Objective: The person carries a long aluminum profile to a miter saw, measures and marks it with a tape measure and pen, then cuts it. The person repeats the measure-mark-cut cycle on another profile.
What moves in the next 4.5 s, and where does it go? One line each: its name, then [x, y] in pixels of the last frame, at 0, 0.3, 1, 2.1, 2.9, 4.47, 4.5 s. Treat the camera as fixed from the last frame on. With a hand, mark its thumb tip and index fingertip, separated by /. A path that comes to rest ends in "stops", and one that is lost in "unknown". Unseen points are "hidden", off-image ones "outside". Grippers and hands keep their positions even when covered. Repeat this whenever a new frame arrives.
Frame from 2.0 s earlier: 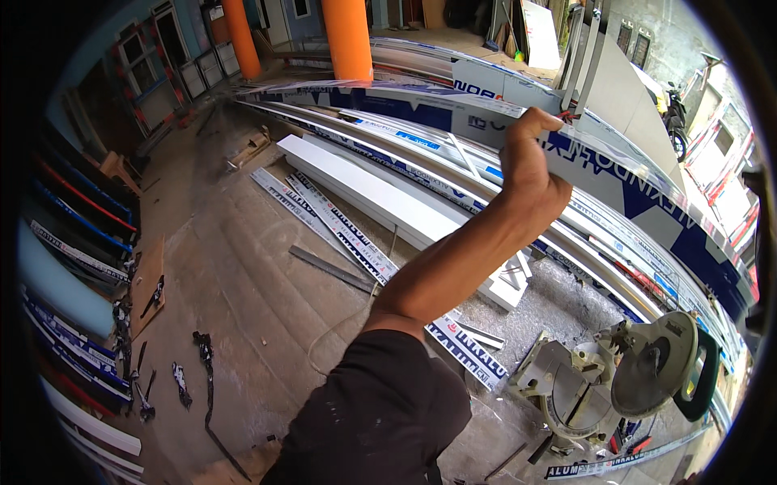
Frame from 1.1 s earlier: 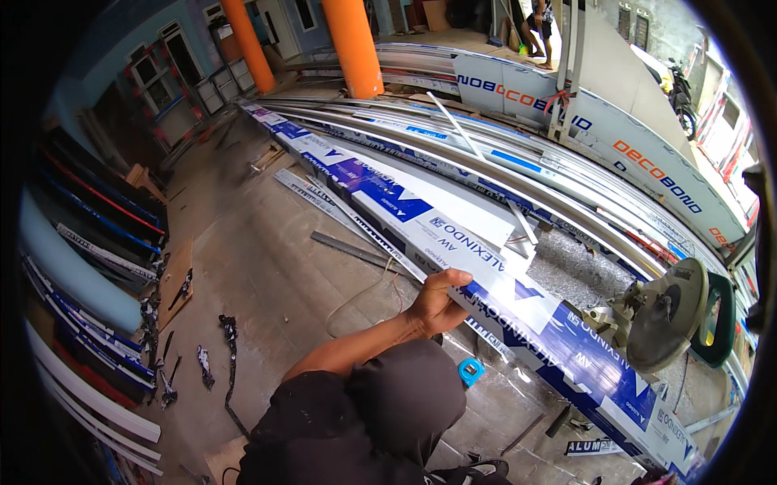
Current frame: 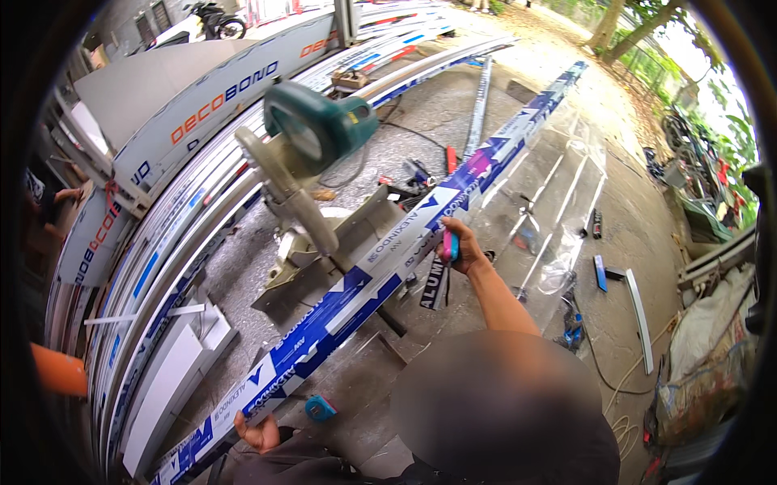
long aluminum profile in blue-and-white film: [346, 297] [333, 290] [315, 289] [293, 321] [242, 401] [270, 349] [269, 351]
blue tape measure: [450, 246] [435, 233] [423, 287] [412, 325] hidden [380, 298] [391, 286]
left hand: [238, 416]/[237, 395] [237, 404]/[234, 387] [304, 395]/[304, 388] [281, 361]/[275, 352] [262, 396]/[251, 378] [287, 382]/[260, 355] [278, 377]/[248, 347]
right hand: [444, 216]/[437, 232] [429, 207]/[427, 224] [432, 279]/[422, 271] [410, 342]/[409, 328] [419, 345]/[417, 336] [363, 317]/[363, 319] [376, 302]/[375, 304]

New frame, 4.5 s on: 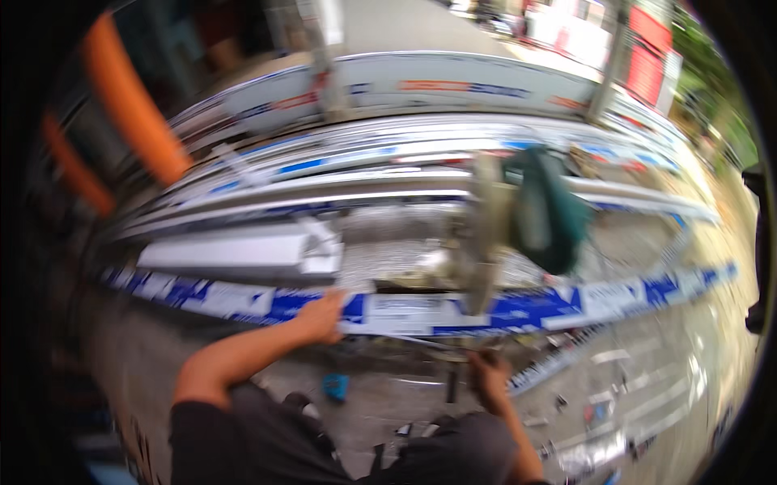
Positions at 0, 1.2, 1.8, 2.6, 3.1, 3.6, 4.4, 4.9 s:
long aluminum profile in blue-and-white film: [352, 312] [333, 313] [419, 307] [419, 307] [421, 308] [416, 306] [436, 307] [430, 308]
blue tape measure: [487, 359] [470, 363] [387, 359] [286, 341] hidden hidden [331, 348] [317, 350]
left hand: [340, 335]/[340, 294] [322, 329]/[331, 294] [293, 322]/[286, 330] [309, 333]/[302, 345] [258, 321]/[255, 328] [277, 328]/[271, 336] [366, 338]/[352, 346] [341, 341]/[333, 350]
right hand: [465, 360]/[463, 360] [462, 351]/[460, 352] [602, 326]/[599, 325] [593, 332]/[589, 326] [635, 302]/[629, 300] [627, 299]/[622, 298] [606, 310]/[598, 308] [628, 306]/[621, 308]

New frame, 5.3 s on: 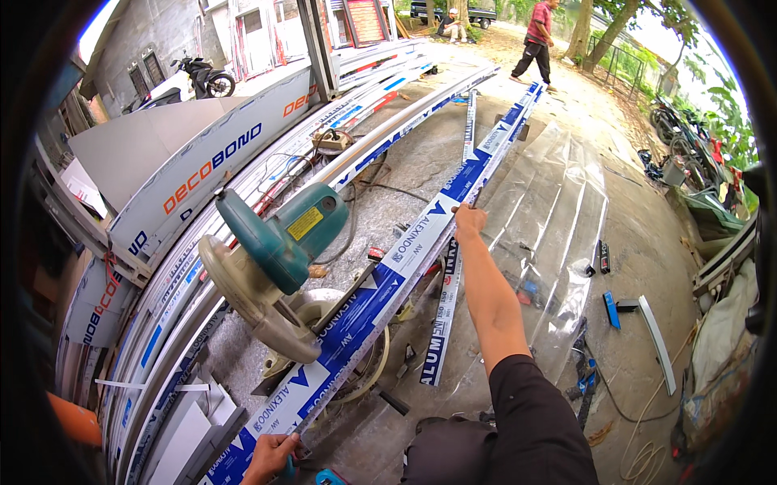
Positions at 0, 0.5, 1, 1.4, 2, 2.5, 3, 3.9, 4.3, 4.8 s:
long aluminum profile in blue-and-white film: [322, 370] [324, 378] [295, 408] [287, 414] [296, 413] [310, 405] [309, 408] [313, 407] [323, 396] [326, 390]
blue tape measure: [288, 466] [285, 456] [250, 473] [261, 473] [260, 479] [259, 482] stops
long dark brown marking pen: hidden hidden hidden [296, 408] [313, 381] [374, 318] [405, 269] [418, 288] [419, 293] [431, 260]
left hand: [295, 437]/[301, 451] [291, 432]/[292, 444] [255, 444]/[255, 461] [261, 445]/[257, 457] [261, 449]/[259, 465] stops
right hand: [463, 204]/[459, 209] [457, 215]/[458, 220] [381, 387]/[365, 380] [326, 412]/[284, 394] [346, 388]/[303, 365] [407, 330]/[366, 309] [395, 278]/[385, 277] [408, 292]/[401, 286] [399, 301]/[393, 294] [418, 282]/[409, 277]

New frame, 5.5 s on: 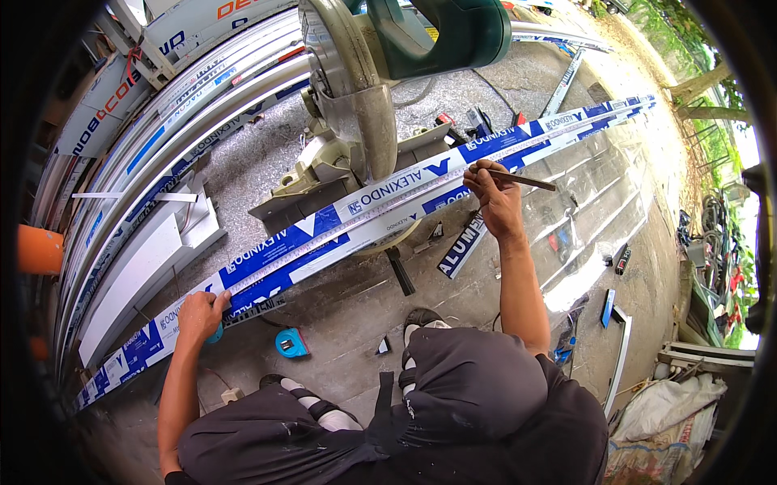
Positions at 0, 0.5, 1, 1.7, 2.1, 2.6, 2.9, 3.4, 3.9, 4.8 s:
long aluminum profile in blue-and-white film: [318, 240] [317, 241] [320, 238] [318, 237] [320, 236] [318, 237] [318, 236] [319, 241] [281, 262] [282, 263]
long dark brown marking pen: [518, 179] [528, 166] [539, 156] [540, 162] [534, 162] [533, 164] [531, 164] [519, 163] [387, 210] [495, 167]
right hand: [483, 171]/[479, 162] [496, 158]/[494, 149] [505, 150]/[504, 141] [509, 155]/[508, 149] [505, 160]/[504, 155] [505, 159]/[504, 155] [504, 159]/[502, 155] [489, 158]/[487, 152] [384, 238]/[375, 204] [497, 189]/[476, 137]

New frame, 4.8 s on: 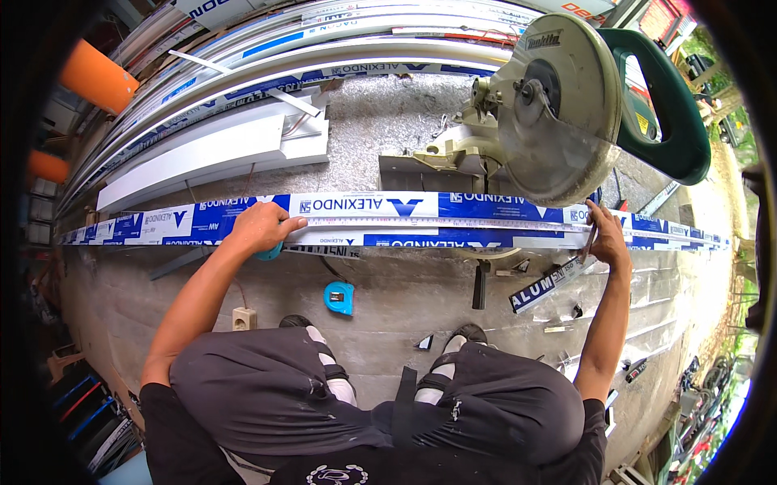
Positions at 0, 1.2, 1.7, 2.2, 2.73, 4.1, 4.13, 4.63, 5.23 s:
long aluminum profile in blue-and-white film: [376, 219] [364, 221] stops
long dark brown marking pen: [591, 236] [450, 199] [455, 205] [454, 204] hidden [453, 211] [453, 212] [452, 213] [489, 233]
right hand: [583, 255]/[589, 203] [408, 213]/[411, 204] [416, 220]/[415, 211] [417, 224]/[416, 215] unknown

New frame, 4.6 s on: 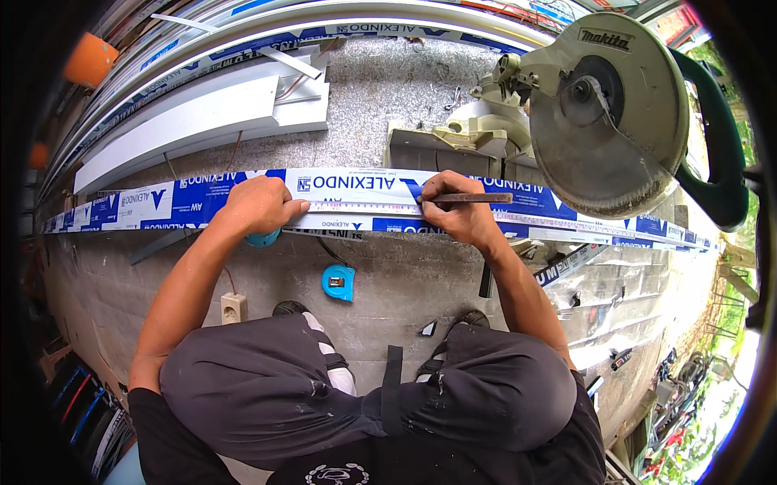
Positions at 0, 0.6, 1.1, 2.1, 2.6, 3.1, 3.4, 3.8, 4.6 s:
long aluminum profile in blue-and-white film: [364, 200] [369, 200] [376, 197] [377, 196] [378, 195] [383, 196] [387, 198] [379, 195] [377, 199]
blue tape measure: [262, 235] [262, 235] [265, 233] [265, 235] [265, 234] [244, 235] [235, 235] [259, 229] [230, 262]
long dark brown marking pen: [469, 198] [510, 225] [543, 255] [566, 255] [580, 259] [591, 269] [604, 265] [598, 264] [628, 278]
left hand: [304, 206]/[280, 214] [303, 207]/[280, 213] [304, 205]/[281, 210] [304, 201]/[279, 209] [303, 202]/[277, 211] [289, 209]/[268, 222] [286, 207]/[265, 220] [299, 201]/[270, 210] [279, 243]/[259, 258]
right hand: [427, 205]/[428, 197] [464, 230]/[457, 226] [514, 248]/[511, 240] [544, 239]/[543, 234] [560, 242]/[558, 236] [584, 246]/[577, 242] [602, 240]/[591, 238] [589, 240]/[582, 240] [630, 255]/[625, 241]

